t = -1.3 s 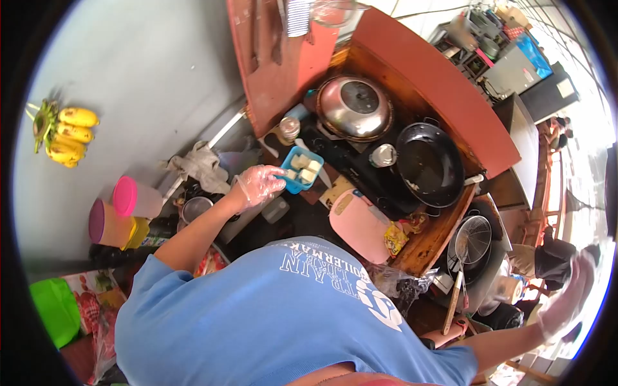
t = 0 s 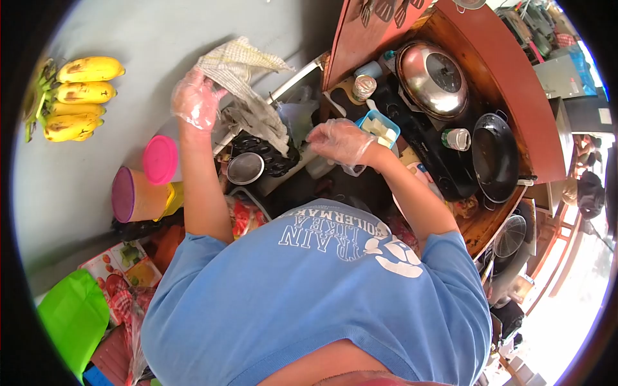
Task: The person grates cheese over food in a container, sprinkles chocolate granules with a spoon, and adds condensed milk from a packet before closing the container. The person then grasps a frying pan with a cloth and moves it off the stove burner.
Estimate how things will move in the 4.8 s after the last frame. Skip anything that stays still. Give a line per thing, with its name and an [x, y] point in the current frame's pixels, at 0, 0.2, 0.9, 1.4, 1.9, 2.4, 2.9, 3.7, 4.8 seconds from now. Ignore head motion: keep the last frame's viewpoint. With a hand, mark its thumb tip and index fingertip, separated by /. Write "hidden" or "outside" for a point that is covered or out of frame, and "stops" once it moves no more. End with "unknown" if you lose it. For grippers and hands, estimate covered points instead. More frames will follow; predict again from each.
beige checked cloth: [239, 72] [235, 59] [493, 208] [492, 211] [492, 211] [488, 204] [489, 222] [494, 292] [494, 297]
black frying pan: [494, 158] [494, 158] [494, 158] [494, 158] [498, 162] [496, 161] [503, 178] [523, 264] [516, 280]
left hand: [198, 67]/[210, 59] [178, 69]/[196, 56] [387, 126]/[384, 127] [425, 188]/[423, 183] [378, 183]/[374, 178] [370, 195]/[361, 189] [375, 196]/[369, 190] [414, 202]/[410, 195] [414, 207]/[412, 201]
right hand: [316, 148]/[317, 140] [296, 142]/[302, 109] [482, 210]/[477, 194] [485, 209]/[483, 204] [488, 206]/[486, 202] [485, 197]/[486, 197] [488, 218]/[490, 216] [496, 293]/[499, 292] [499, 298]/[502, 300]

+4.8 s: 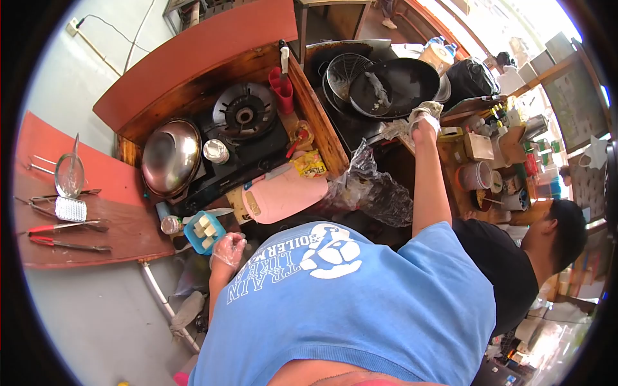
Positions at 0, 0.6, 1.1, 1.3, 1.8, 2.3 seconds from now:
beige checked cloth: [413, 121] [420, 113] [422, 108] stops
right hand: [420, 109]/[424, 105] [426, 105]/[432, 99] [425, 101]/[431, 95] [425, 97]/[432, 91] [424, 98]/[429, 93] [425, 101]/[430, 97]

